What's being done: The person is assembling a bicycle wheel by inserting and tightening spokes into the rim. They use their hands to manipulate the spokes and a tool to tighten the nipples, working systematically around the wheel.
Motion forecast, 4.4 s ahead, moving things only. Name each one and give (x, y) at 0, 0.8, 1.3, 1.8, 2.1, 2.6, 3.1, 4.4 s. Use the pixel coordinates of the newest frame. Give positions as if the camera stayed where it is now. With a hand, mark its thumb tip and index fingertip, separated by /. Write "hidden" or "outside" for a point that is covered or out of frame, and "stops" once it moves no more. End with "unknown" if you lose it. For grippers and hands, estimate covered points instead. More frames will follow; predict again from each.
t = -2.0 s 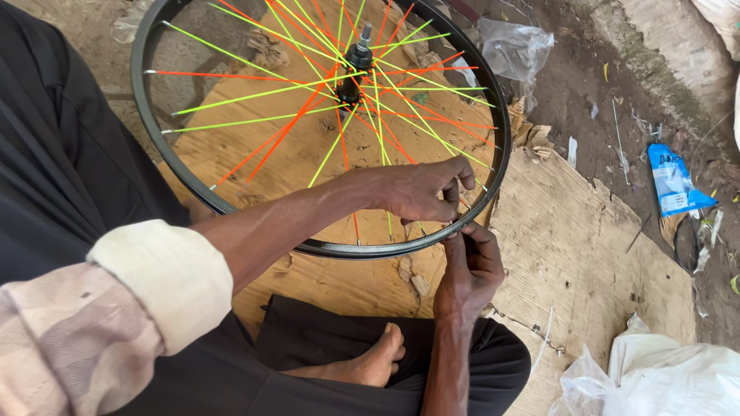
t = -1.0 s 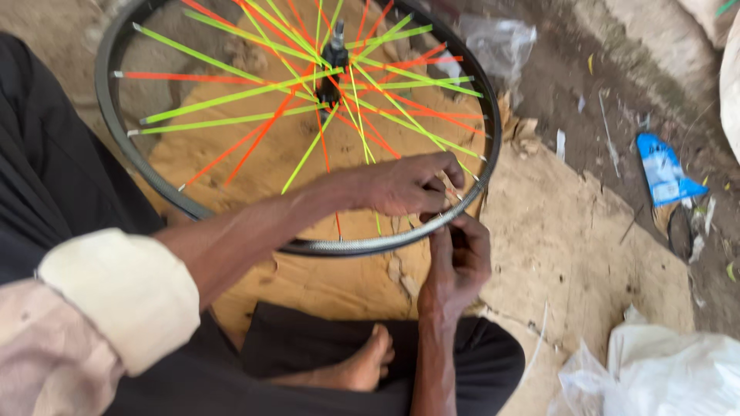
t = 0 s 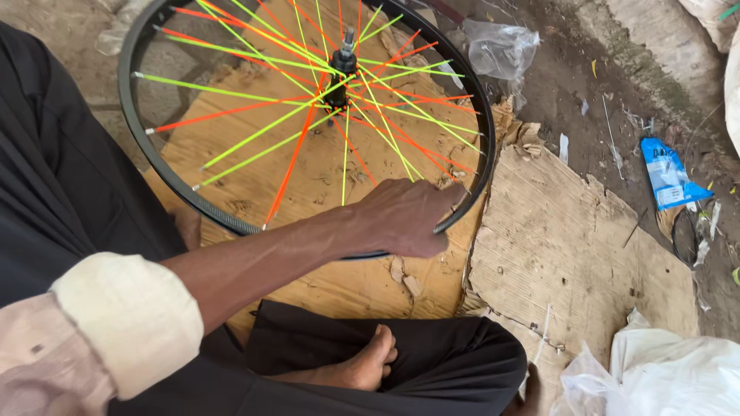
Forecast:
left hand: (431, 240)/(439, 204) (442, 206)/(450, 192) (442, 208)/(454, 199) (437, 203)/(451, 191) (444, 207)/(451, 193) (443, 209)/(444, 191) (439, 208)/(437, 194) (445, 205)/(427, 203)
right hand: (550, 368)/(559, 359) (541, 381)/(550, 375) (502, 283)/(512, 275) (452, 231)/(461, 228) (451, 230)/(461, 229) (447, 229)/(455, 223) (445, 229)/(447, 221) (445, 224)/(450, 214)

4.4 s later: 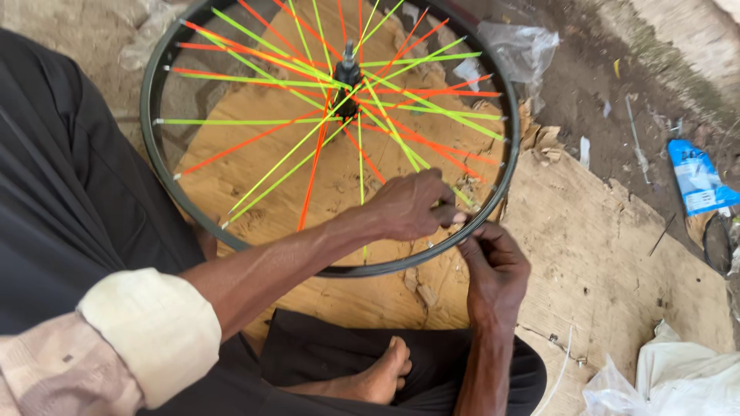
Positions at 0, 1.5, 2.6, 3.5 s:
bicycle wheel with neon spokes: (341, 98) (357, 119) (363, 124) (365, 125)
left hand: (461, 218)/(443, 216) (422, 117)/(418, 111) outside outside
right hand: (462, 237)/(467, 227) (477, 252)/(486, 240) (476, 273)/(484, 267) (478, 272)/(484, 266)

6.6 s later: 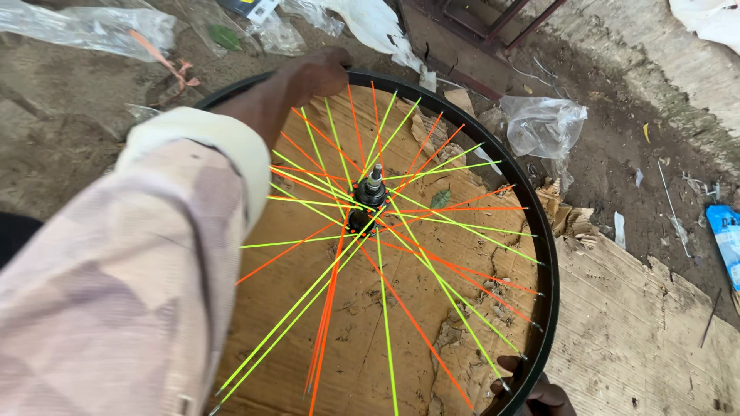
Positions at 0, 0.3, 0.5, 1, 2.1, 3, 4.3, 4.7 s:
bicycle wheel with neon spokes: (364, 220) (369, 214) (358, 214) (363, 228) (345, 214) (345, 212) (357, 212) (355, 204)
left hand: (334, 76)/(348, 66) (355, 66)/(344, 53) (414, 72)/(400, 76) (401, 102)/(408, 97) (483, 320)/(461, 320) (492, 350)/(466, 343) (514, 347)/(487, 342) (493, 335)/(486, 305)

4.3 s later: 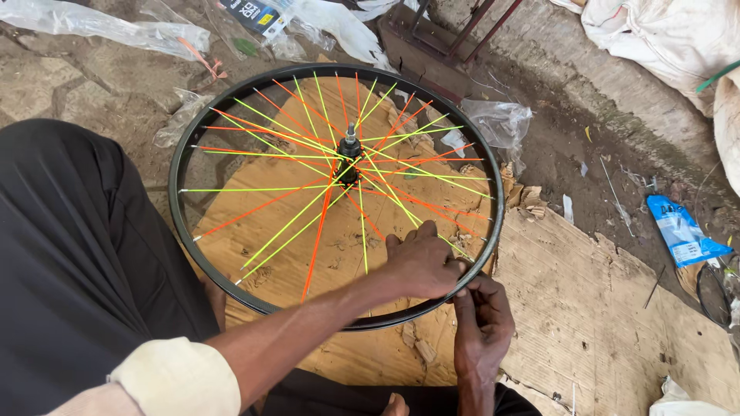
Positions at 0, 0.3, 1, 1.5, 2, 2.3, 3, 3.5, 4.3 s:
bicycle wheel with neon spokes: (345, 173) (343, 168) (347, 170) (344, 175) (345, 171) (336, 166) (341, 169) (342, 169) (329, 175)
left hand: (462, 270)/(444, 276) (447, 264)/(443, 248) (312, 162)/(318, 137) (322, 162)/(336, 146) (359, 188)/(363, 197) (363, 186)/(357, 193) (341, 174)/(345, 193) (355, 196)/(366, 200) (431, 278)/(445, 272)
right hand: (459, 291)/(465, 285) (459, 285)/(463, 280) (463, 285)/(465, 281) (463, 287)/(467, 283) (487, 274)/(480, 261) (466, 274)/(477, 246) (472, 270)/(481, 242) (474, 269)/(483, 242) (471, 268)/(475, 242)

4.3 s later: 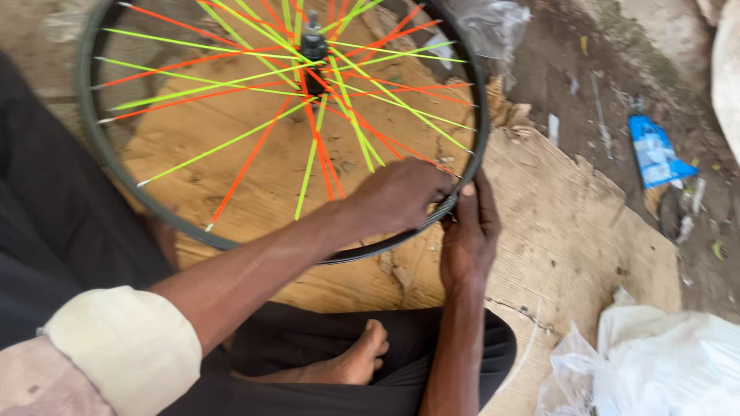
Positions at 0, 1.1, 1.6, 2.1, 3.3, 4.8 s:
bicycle wheel with neon spokes: (306, 79) (288, 84) (294, 97) (303, 109) (315, 96) (301, 79)
left hand: (421, 202)/(435, 195) (433, 216)/(417, 195) (429, 209)/(413, 195) (439, 203)/(426, 188) (447, 201)/(435, 183) (441, 176)/(442, 164)
right hand: (464, 190)/(469, 163) (463, 370)/(481, 364) (494, 312)/(516, 297) (536, 377)/(551, 371) (525, 306)/(520, 297) (509, 246)/(516, 234)

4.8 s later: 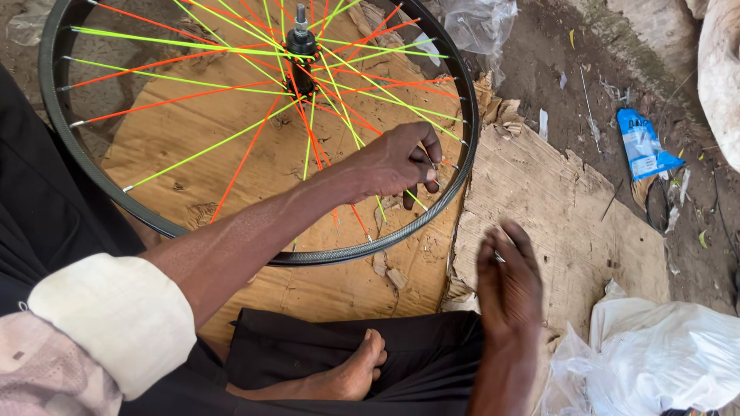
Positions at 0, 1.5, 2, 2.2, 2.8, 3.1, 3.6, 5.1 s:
bicycle wheel with neon spokes: (289, 76) (298, 80) (318, 74) (316, 79) (317, 88) (318, 88) (326, 107) (325, 92)
left hand: (434, 173)/(435, 161) (429, 180)/(427, 166) (433, 182)/(428, 179) (441, 186)/(431, 187) (442, 197)/(427, 206) (445, 195)/(429, 204) (291, 4)/outside outside/(120, 19)
right hand: (504, 242)/(510, 231) (447, 203)/(455, 197) (451, 206)/(454, 197) (458, 208)/(460, 197) (449, 214)/(454, 205) (453, 216)/(455, 206) (454, 227)/(458, 220) (459, 223)/(459, 219)

